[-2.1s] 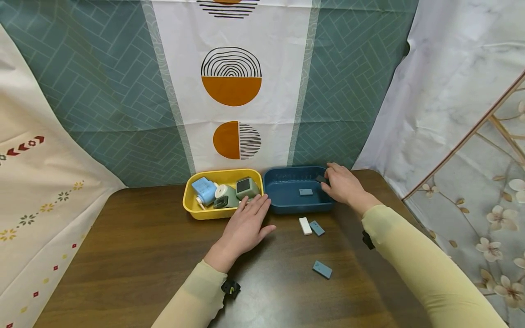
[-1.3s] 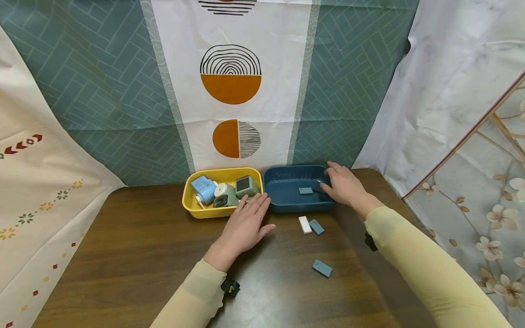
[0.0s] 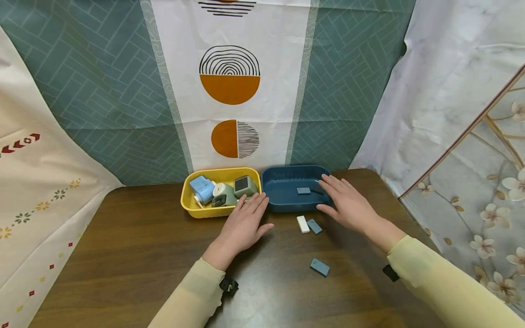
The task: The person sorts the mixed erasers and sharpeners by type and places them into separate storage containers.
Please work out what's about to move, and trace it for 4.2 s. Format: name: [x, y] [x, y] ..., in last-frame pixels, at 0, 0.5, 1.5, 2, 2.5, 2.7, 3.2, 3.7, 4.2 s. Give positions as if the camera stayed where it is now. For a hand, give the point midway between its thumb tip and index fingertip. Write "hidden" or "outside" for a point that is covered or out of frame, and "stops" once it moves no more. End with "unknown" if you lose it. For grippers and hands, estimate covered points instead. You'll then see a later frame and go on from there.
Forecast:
right hand: [317, 195] [318, 210] [315, 226] [315, 230] stops

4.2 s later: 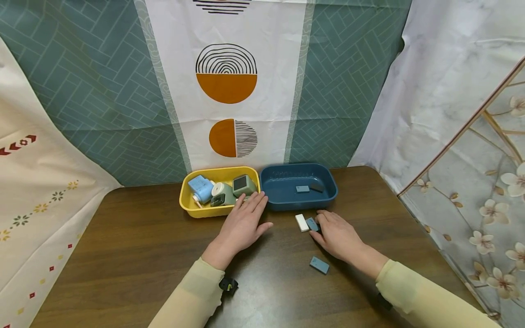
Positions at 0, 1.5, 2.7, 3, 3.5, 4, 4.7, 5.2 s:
blue eraser: [312, 224] [313, 212] [296, 185] [294, 183] [290, 179] [289, 177] [289, 177] [291, 193]
right hand: [313, 229] [315, 216] [299, 188] [295, 184] [292, 181] [290, 180] [289, 179] [288, 175]

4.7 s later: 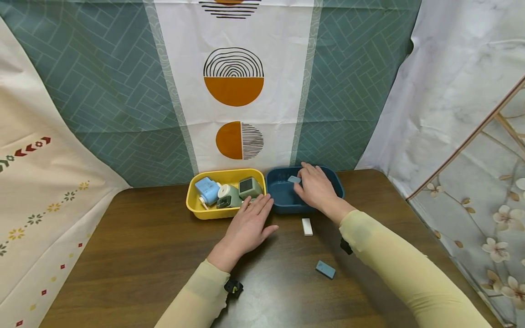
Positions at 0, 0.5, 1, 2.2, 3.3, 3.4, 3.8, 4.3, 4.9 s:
blue eraser: [294, 179] [297, 196] stops

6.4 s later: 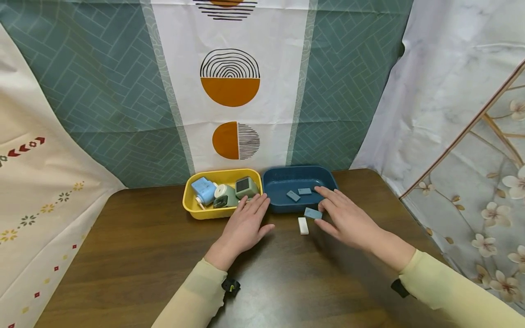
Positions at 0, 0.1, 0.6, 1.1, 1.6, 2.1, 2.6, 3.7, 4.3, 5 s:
blue eraser: [313, 213] [312, 209] [310, 194] [312, 186] [315, 184] [316, 185] [315, 184] hidden hidden hidden
right hand: [318, 219] [317, 215] [315, 199] [317, 191] [319, 188] [320, 188] [319, 188] [316, 194] [314, 203] [310, 216]

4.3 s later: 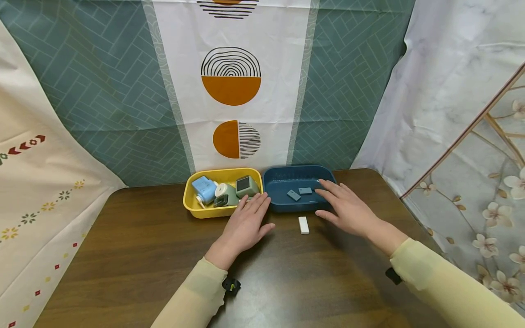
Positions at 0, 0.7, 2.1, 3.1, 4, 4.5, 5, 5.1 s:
right hand: [315, 203] [311, 215] [304, 224] stops

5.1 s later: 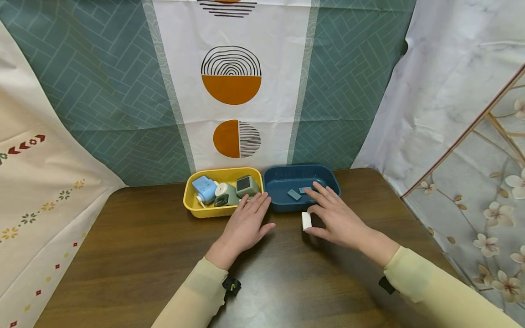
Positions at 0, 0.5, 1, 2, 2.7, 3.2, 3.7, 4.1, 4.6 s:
white eraser: [307, 221] [306, 211] [304, 199] [291, 186] [284, 183] [281, 183] [279, 182] [279, 183] hidden
right hand: [306, 224] [305, 213] [304, 202] [291, 188] [284, 184] [280, 183] stops

